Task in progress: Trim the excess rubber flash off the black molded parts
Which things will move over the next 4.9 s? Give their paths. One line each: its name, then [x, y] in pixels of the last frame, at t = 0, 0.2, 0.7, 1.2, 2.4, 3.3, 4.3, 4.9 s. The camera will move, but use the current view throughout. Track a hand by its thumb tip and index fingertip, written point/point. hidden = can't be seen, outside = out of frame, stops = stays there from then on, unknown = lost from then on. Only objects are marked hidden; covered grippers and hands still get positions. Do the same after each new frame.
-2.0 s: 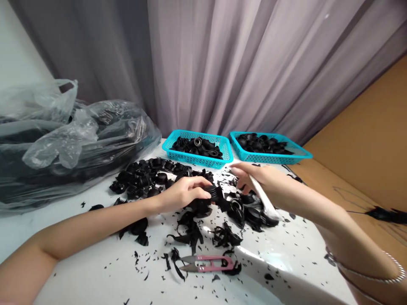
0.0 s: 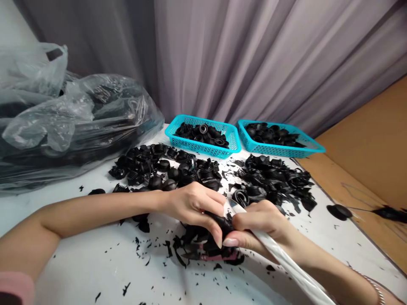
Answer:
black ribbed rubber part: [221, 226] [207, 192] [217, 213] [217, 217] [217, 217] [214, 205] [213, 209] [220, 214]
long white-handled trimming knife: [280, 256] [303, 251] [314, 259] [322, 245] [303, 266] [297, 223] [288, 269] [317, 228]
left hand: [229, 248]/[205, 232] [220, 211]/[198, 206] [230, 236]/[205, 220] [232, 231]/[204, 224] [227, 226]/[204, 226] [225, 218]/[207, 219] [222, 220]/[201, 218] [229, 227]/[204, 220]
right hand: [224, 240]/[255, 252] [248, 236]/[273, 260] [267, 210]/[241, 205] [255, 224]/[277, 248] [240, 224]/[244, 243] [234, 202]/[250, 221] [231, 214]/[229, 227] [243, 206]/[261, 227]

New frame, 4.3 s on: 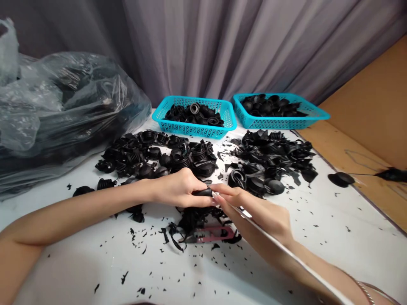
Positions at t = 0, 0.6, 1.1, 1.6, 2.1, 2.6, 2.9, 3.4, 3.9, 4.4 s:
black ribbed rubber part: [204, 194] [210, 200] [209, 197] [206, 198] [211, 197] [212, 200] [210, 199] [211, 196] [212, 196] [222, 183]
long white-handled trimming knife: [283, 249] [316, 205] [315, 211] [311, 220] [332, 209] [329, 213] [318, 228] [323, 205] [313, 194] [351, 214]
left hand: [213, 204]/[192, 205] [220, 212]/[193, 208] [218, 209]/[191, 206] [219, 206]/[189, 204] [226, 210]/[188, 198] [225, 211]/[189, 204] [223, 210]/[191, 206] [225, 209]/[188, 202] [226, 207]/[188, 198] [228, 190]/[223, 187]
right hand: [222, 198]/[220, 211] [232, 189]/[254, 209] [232, 193]/[251, 211] [227, 194]/[233, 208] [240, 193]/[259, 214] [232, 194]/[250, 214] [229, 199]/[233, 214] [235, 184]/[248, 202] [242, 184]/[257, 203] [252, 189]/[255, 194]

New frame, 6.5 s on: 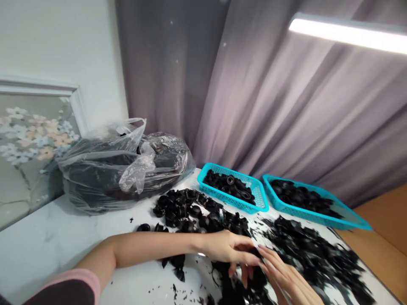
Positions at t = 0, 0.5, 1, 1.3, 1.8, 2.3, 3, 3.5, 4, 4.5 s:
black ribbed rubber part: [253, 254] [265, 266] [255, 252] [252, 252] [258, 265] [254, 274] [244, 262] [241, 273] [234, 264] [210, 226]
long white-handled trimming knife: outside [321, 294] outside outside outside outside outside outside outside outside
left hand: [268, 265]/[257, 264] [271, 282]/[264, 267] [249, 259]/[254, 247] [245, 257]/[255, 248] [255, 270]/[255, 262] [265, 265]/[260, 275] [238, 268]/[246, 261] [241, 289]/[230, 255] [234, 268]/[220, 267] [223, 244]/[207, 241]
right hand: [274, 272]/[256, 249] [280, 248]/[272, 246] [299, 263]/[296, 261] [293, 260]/[288, 263] [281, 274]/[272, 262] [261, 284]/[266, 294] [241, 264]/[246, 269] [242, 273]/[249, 276] [238, 272]/[259, 296] [287, 274]/[289, 294]

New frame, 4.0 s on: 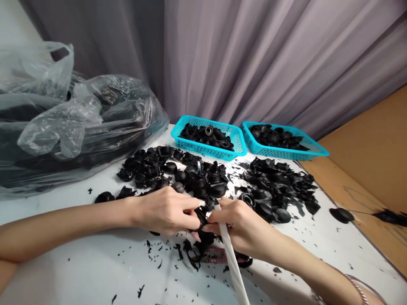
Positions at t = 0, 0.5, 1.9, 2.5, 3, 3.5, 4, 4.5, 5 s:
black ribbed rubber part: [200, 219] [170, 187] [194, 200] [193, 199] [194, 202] [192, 196] [191, 198] [191, 200] [192, 202]
long white-handled trimming knife: [231, 256] [288, 249] [268, 209] [263, 206] [267, 198] [265, 201] [263, 213] [265, 199] [261, 199]
left hand: [199, 224]/[185, 226] [186, 203]/[166, 204] [205, 206]/[194, 206] [203, 206]/[192, 207] [206, 209]/[191, 207] [206, 203]/[191, 200] [209, 205]/[191, 202] [206, 209]/[189, 202] [205, 212]/[190, 204]
right hand: [205, 224]/[225, 242] [253, 214]/[254, 229] [211, 200]/[228, 217] [208, 198]/[218, 212] [212, 187]/[224, 200] [207, 193]/[228, 207] [206, 197]/[210, 209] [210, 192]/[229, 206] [204, 195]/[224, 208]

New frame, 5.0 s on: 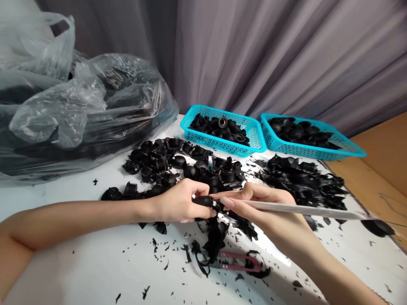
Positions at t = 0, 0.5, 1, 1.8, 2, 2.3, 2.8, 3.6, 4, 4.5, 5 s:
black ribbed rubber part: [203, 202] [203, 203] [206, 210] [207, 208] [207, 207] [209, 207] [212, 204] [218, 201] [221, 197] [219, 201] [226, 207]
long white-handled trimming knife: [302, 210] [282, 253] [313, 213] [329, 218] [328, 219] [330, 218] [340, 218] [364, 226] [269, 271] [265, 266] [382, 267]
pink thread snips: [235, 262] [235, 262] [235, 262] [235, 262] [235, 262] [235, 262] [235, 262] [235, 262] [236, 265] [243, 268] [304, 230]
left hand: [219, 214]/[201, 204] [215, 218]/[206, 211] [222, 226]/[203, 210] [227, 224]/[203, 209] [227, 223]/[203, 209] [228, 223]/[203, 208] [224, 217]/[208, 204] [212, 192]/[219, 202] [218, 198]/[216, 192] [222, 205]/[216, 193] [229, 216]/[226, 199]
right hand: [221, 197]/[245, 215] [218, 203]/[215, 215] [229, 198]/[253, 216] [234, 205]/[261, 226] [231, 206]/[257, 227] [234, 201]/[259, 224] [242, 197]/[265, 219] [257, 187]/[268, 203] [235, 262]/[229, 252] [247, 253]/[235, 257] [300, 225]/[296, 249]

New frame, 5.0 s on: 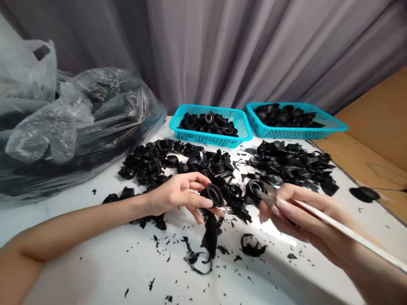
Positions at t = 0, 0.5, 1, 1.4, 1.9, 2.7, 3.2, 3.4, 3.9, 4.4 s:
black ribbed rubber part: [212, 197] [216, 211] [215, 207] [215, 206] [215, 204] stops
long white-handled trimming knife: [337, 225] [318, 243] [299, 244] [295, 245] [289, 243] [284, 244] [281, 243] stops
pink thread snips: [280, 206] [258, 200] [255, 213] [250, 214] [249, 214] [246, 212] stops
left hand: [214, 203]/[213, 189] [211, 228]/[214, 203] [212, 217]/[213, 204] [211, 217]/[213, 200] [212, 216]/[211, 200] [210, 209]/[212, 198] [211, 209]/[213, 199] stops
right hand: [274, 201]/[275, 224] [247, 203]/[244, 201] [243, 216]/[248, 222] [239, 217]/[245, 225] [238, 215]/[244, 223] [236, 212]/[241, 220] [236, 213]/[244, 220] [235, 213]/[242, 219] [237, 213]/[245, 220] [240, 215]/[244, 218]

